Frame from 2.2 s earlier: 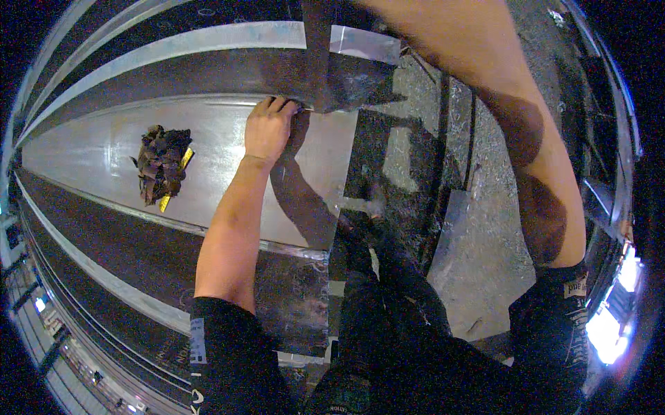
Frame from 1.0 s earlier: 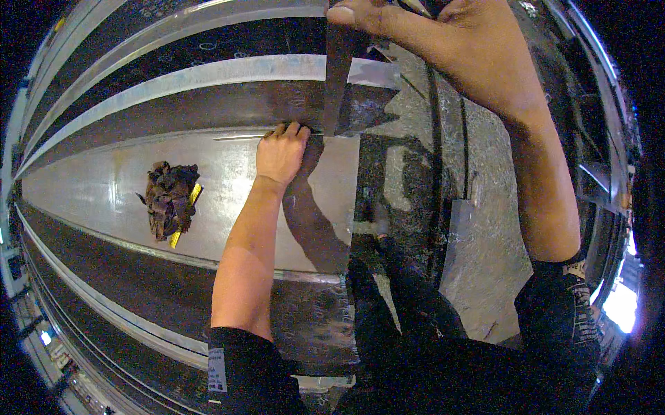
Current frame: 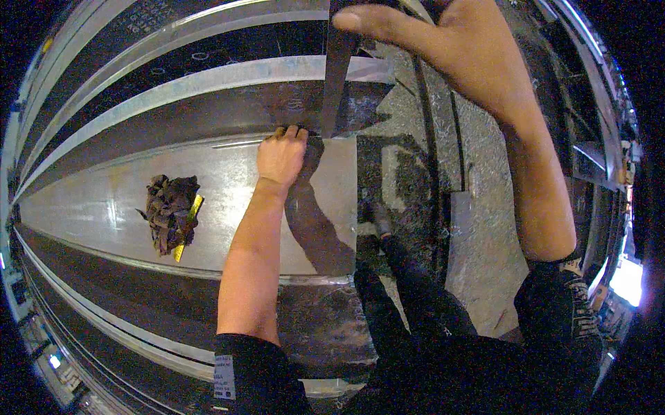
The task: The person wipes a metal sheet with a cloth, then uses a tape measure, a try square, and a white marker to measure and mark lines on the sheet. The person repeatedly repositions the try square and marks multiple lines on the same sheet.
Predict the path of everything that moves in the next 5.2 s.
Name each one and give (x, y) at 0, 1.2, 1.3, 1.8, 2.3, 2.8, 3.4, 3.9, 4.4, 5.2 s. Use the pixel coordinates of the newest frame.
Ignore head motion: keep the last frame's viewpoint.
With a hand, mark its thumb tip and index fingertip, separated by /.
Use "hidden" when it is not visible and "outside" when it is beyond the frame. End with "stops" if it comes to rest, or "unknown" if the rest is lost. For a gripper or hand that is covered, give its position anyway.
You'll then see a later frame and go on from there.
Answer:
L-shaped steel try square: (336, 77) (338, 75) (337, 76) (335, 78) (337, 77) (336, 77) (331, 72) (256, 85) (176, 179) (199, 212)
white marker stick: (418, 9) (340, 150) (337, 148) (331, 142) (334, 135) (341, 124) (398, 52) (448, 231) (452, 252) (466, 190)
left hand: (297, 143)/(297, 137) (298, 144)/(300, 137) (298, 143)/(299, 136) (296, 142)/(297, 136) (299, 142)/(299, 137) (297, 144)/(298, 140) (296, 144)/(297, 137) (214, 168)/(212, 159) (176, 276)/(165, 264) (253, 332)/(220, 317)
right hand: (361, 24)/(365, 13) (344, 168)/(355, 160) (340, 166)/(352, 158) (330, 156)/(340, 160) (331, 151)/(343, 158) (338, 151)/(357, 147) (400, 112)/(420, 111) (451, 240)/(456, 241) (452, 258)/(456, 258) (471, 193)/(471, 194)

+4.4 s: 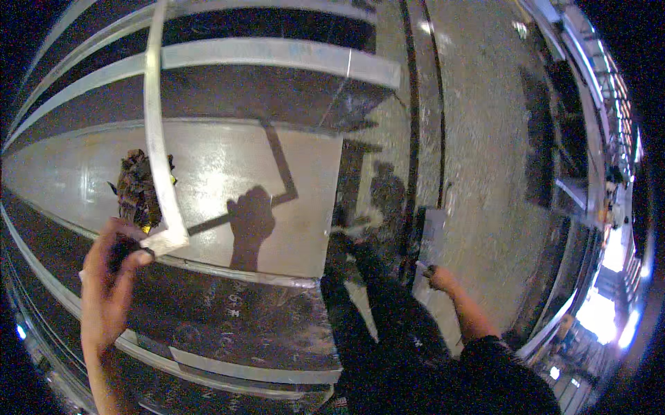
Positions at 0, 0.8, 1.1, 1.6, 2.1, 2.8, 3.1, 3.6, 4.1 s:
L-shaped steel try square: (157, 150) (174, 188) (129, 172) (223, 160) (207, 198) (221, 223) (222, 239) stops
white marker stick: (424, 268) (447, 209) (440, 197) (429, 77) (380, 32) (347, 153) (349, 141) (358, 135) (351, 134)
left hand: (141, 255)/(133, 240) (215, 327)/(182, 306) (177, 321)/(154, 299) (262, 275)/(236, 277) (239, 305)/(220, 318) (240, 304)/(219, 309) (236, 303)/(222, 313) (235, 297)/(218, 297) (235, 293)/(218, 293)
right hand: (424, 274)/(428, 274) (452, 212)/(452, 214) (445, 204)/(444, 201) (393, 108)/(419, 71) (346, 79)/(379, 23) (362, 142)/(325, 121) (367, 131)/(324, 118) (376, 126)/(330, 98) (361, 127)/(326, 105)

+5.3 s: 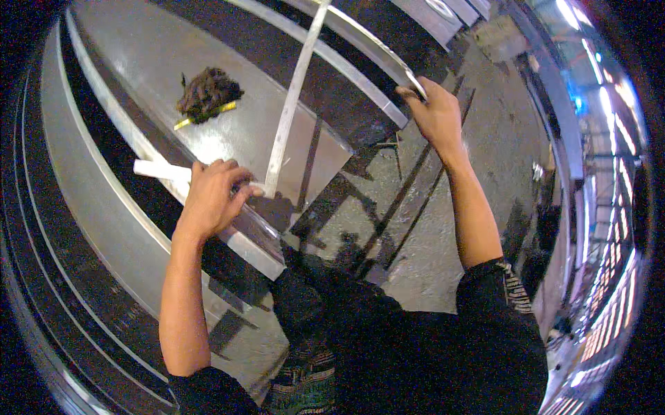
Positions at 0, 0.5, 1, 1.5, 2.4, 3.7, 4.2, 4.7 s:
L-shaped steel try square: (290, 109) (344, 79) (366, 113) (366, 114) (373, 109) (374, 110) (374, 111) (369, 115)
white marker stick: (418, 87) (424, 33) (412, 110) hidden hidden hidden hidden (422, 133)
left hand: (253, 189)/(246, 182) (289, 136)/(289, 129) (315, 131)/(322, 128) (316, 125)/(318, 122) stops
right hand: (398, 92)/(407, 88) (386, 34)/(389, 35) (392, 101)/(399, 104) (394, 100)/(399, 98) (414, 87)/(417, 81) (417, 89)/(418, 88) (419, 89)/(420, 89) (403, 136)/(410, 134)

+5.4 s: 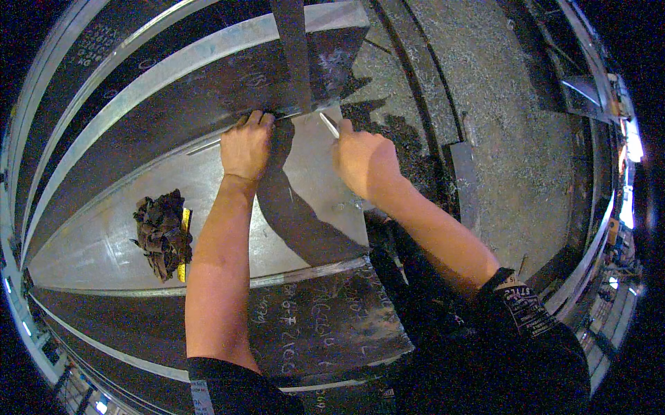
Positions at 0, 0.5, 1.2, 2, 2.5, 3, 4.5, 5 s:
L-shaped steel try square: (296, 54) (294, 51) (295, 48) (296, 47) (296, 47) (208, 67) (214, 206) (214, 205)
white marker stick: (330, 126) (316, 113) (314, 97) (316, 71) outside (442, 178) outside (310, 72)
left hand: (266, 127)/(264, 125) (264, 127)/(265, 123) (265, 128)/(266, 123) (268, 127)/(265, 125) (268, 130)/(267, 127) (183, 192)/(179, 179) (247, 333)/(223, 328) (248, 330)/(225, 327)
right hand: (341, 146)/(351, 138) (321, 135)/(331, 134) (327, 128)/(336, 110) (327, 119)/(344, 106) (376, 43)/(395, 20) (451, 185)/(453, 176) (318, 40)/outside (334, 55)/(325, 41)

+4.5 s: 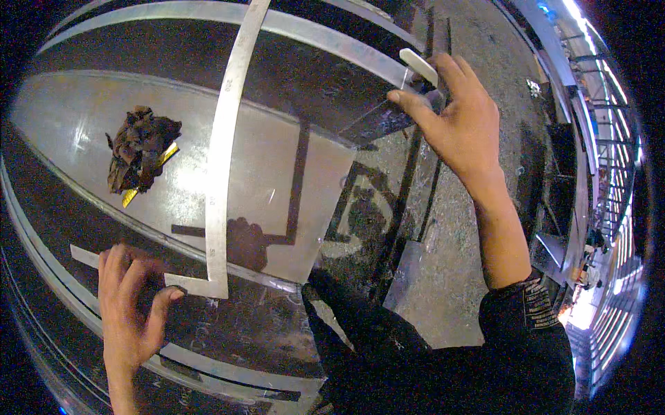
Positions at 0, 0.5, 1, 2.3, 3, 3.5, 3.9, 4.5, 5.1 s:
L-shaped steel try square: (220, 156) (223, 154) (223, 173) (221, 172) (373, 133) (354, 94) (401, 148) (381, 112) (362, 111)
white marker stick: (420, 67) (375, 113) (379, 158) (354, 157) (436, 152) (535, 153) hidden hidden hidden
left hand: (172, 289)/(152, 271) (175, 288)/(155, 270) (174, 289)/(151, 270) (175, 287)/(154, 267) (276, 164)/(268, 153) (300, 130)/(299, 127) (303, 147)/(308, 142) (295, 131)/(301, 126) (294, 132)/(302, 126)
right hand: (399, 96)/(433, 67) (398, 113)/(402, 100) (406, 159)/(377, 111) (373, 158)/(344, 130) (529, 9)/(490, 10) (483, 126)/(484, 134) (434, 165)/(437, 144) (444, 65)/(436, 64) (435, 56)/(432, 47)

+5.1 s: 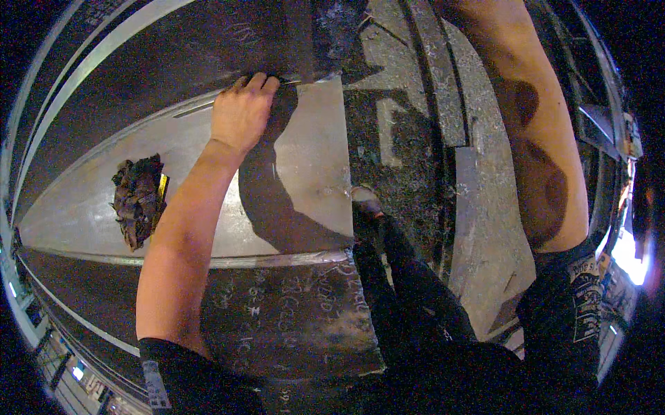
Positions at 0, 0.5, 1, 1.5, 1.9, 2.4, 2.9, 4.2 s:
L-shaped steel try square: (299, 31) (297, 8) (281, 7) (292, 5) (297, 4) (294, 2) (291, 4) (297, 14)

